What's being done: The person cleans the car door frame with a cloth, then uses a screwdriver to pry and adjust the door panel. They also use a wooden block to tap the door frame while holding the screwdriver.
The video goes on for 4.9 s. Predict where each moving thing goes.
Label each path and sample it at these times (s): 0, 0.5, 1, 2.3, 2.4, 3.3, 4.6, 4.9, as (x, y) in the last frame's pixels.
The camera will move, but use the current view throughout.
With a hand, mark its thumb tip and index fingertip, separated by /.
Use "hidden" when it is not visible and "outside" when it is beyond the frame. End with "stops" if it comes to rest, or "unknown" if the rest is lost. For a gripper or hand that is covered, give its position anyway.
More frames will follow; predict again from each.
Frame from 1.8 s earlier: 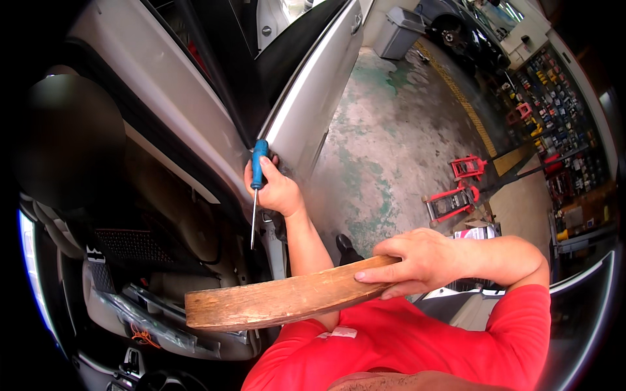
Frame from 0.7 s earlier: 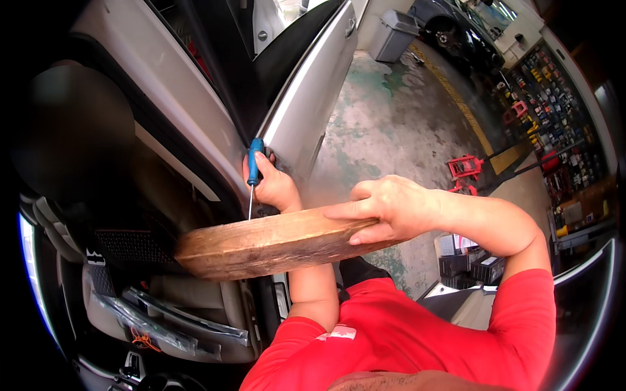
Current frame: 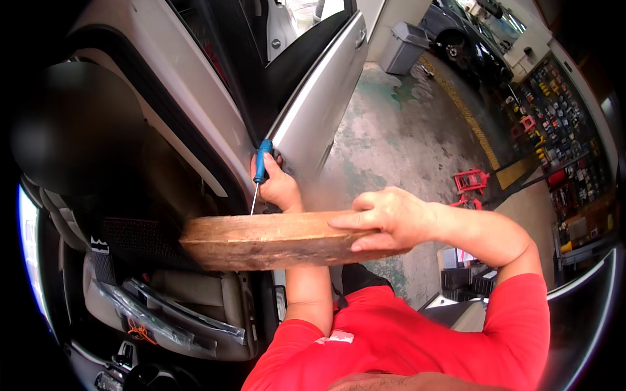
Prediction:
wooden block: (289, 240) (321, 266) (395, 219) (403, 219) (401, 219) (359, 227) (371, 253) (343, 227)
blue-handled screwdriver: (258, 181) (306, 216) (290, 228) (274, 223) (280, 225) (255, 206) (259, 181) (257, 173)
dark gray cloth: hidden hidden (308, 243) (294, 214) (296, 215) (285, 239) (290, 184) (288, 185)
left hand: (266, 154)/(258, 151) (313, 220)/(304, 210) (305, 229)/(296, 220) (272, 222)/(281, 203) (271, 226)/(281, 202) (267, 202)/(258, 185) (265, 163)/(259, 159) (269, 153)/(259, 145)
right hand: (363, 244)/(339, 220) (397, 297)/(387, 265) (428, 272)/(416, 245) (419, 263)/(400, 239) (420, 263)/(399, 238) (368, 280)/(361, 242) (369, 299)/(375, 271) (344, 290)/(365, 262)

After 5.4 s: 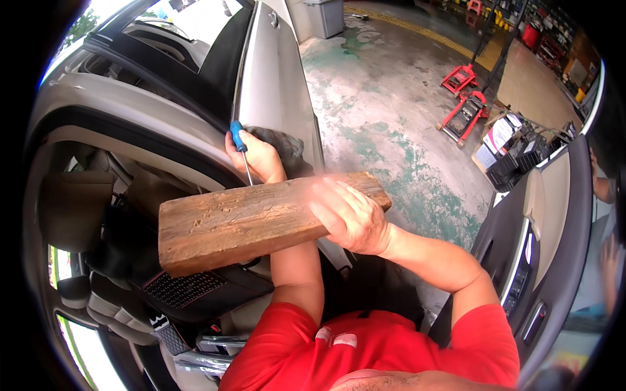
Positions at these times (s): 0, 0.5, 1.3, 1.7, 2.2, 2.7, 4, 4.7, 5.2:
wooden block: (269, 223) (263, 252) (370, 197) (328, 200) (278, 215) (414, 113) (427, 145) (452, 153) (427, 144)
blue-handled screwdriver: (243, 152) (248, 150) (255, 154) (255, 153) (251, 146) (255, 148) (275, 233) (236, 172) (240, 168)
dark gray cloth: (282, 152) (278, 144) (281, 148) (284, 146) (287, 144) (291, 167) (325, 225) (283, 161) (282, 151)
left hand: (240, 132)/(230, 133) (244, 131)/(237, 133) (247, 131)/(243, 137) (243, 134)/(241, 139) (243, 126)/(242, 132) (249, 139)/(237, 134) (286, 216)/(277, 211) (234, 150)/(229, 154) (235, 145)/(234, 150)
right hand: (327, 220)/(319, 203) (327, 229)/(315, 218) (384, 254)/(400, 221) (376, 248)/(382, 216) (334, 202)/(318, 193) (424, 170)/(429, 135) (467, 185)/(403, 179) (484, 177)/(443, 171) (461, 163)/(429, 165)

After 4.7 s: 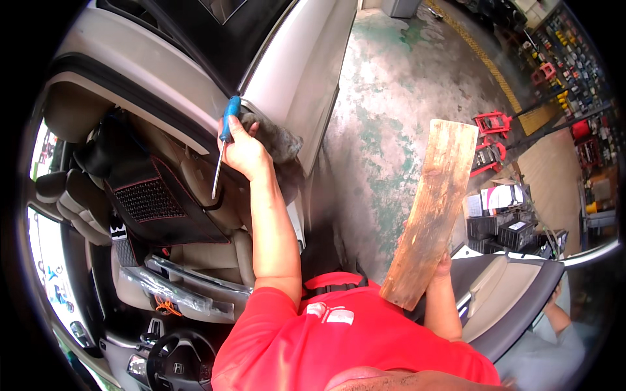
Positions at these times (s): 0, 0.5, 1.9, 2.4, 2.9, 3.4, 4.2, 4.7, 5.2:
wooden block: (433, 213) (418, 189) (278, 255) (273, 245) (275, 231) (283, 232) (270, 204) (267, 252) (291, 222)
blue-handled screwdriver: (225, 139) (231, 135) (236, 132) (241, 142) (235, 139) (232, 138) (235, 132) (247, 136) (244, 137)
dark gray cloth: (274, 145) (278, 133) (270, 130) (271, 127) (264, 123) (257, 150) (262, 143) (265, 124) (255, 162)
left hand: (230, 118)/(226, 116) (234, 112)/(232, 113) (239, 105)/(234, 104) (240, 119)/(237, 118) (237, 111)/(233, 113) (239, 106)/(231, 111) (241, 105)/(232, 108) (253, 113)/(239, 109) (249, 112)/(237, 109)
right hand: (445, 254)/(417, 221) (435, 228)/(409, 207) (336, 250)/(289, 245) (336, 251)/(291, 227) (340, 241)/(301, 207) (342, 247)/(302, 214) (322, 230)/(282, 198) (329, 264)/(284, 237) (357, 250)/(321, 208)

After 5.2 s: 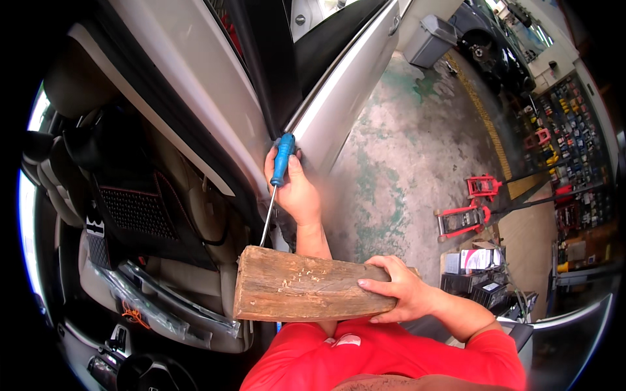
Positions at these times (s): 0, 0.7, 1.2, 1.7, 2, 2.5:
wooden block: (318, 288) (311, 301) (314, 334) (314, 289) (310, 287) (421, 222)
blue-handled screwdriver: (276, 183) (272, 172) (271, 171) (261, 177) (252, 169) (345, 214)
dark gray cloth: (284, 215) (287, 208) (292, 206) (303, 183) (307, 189) (370, 248)
left hand: (289, 157)/(273, 147) (289, 144)/(275, 138) (289, 144)/(274, 139) (279, 149)/(263, 143) (272, 148)/(260, 143) (355, 218)/(352, 219)
right hand: (376, 319)/(358, 284) (369, 316)/(340, 303) (374, 328)/(338, 331) (361, 303)/(332, 286) (357, 318)/(350, 274) (412, 240)/(428, 225)

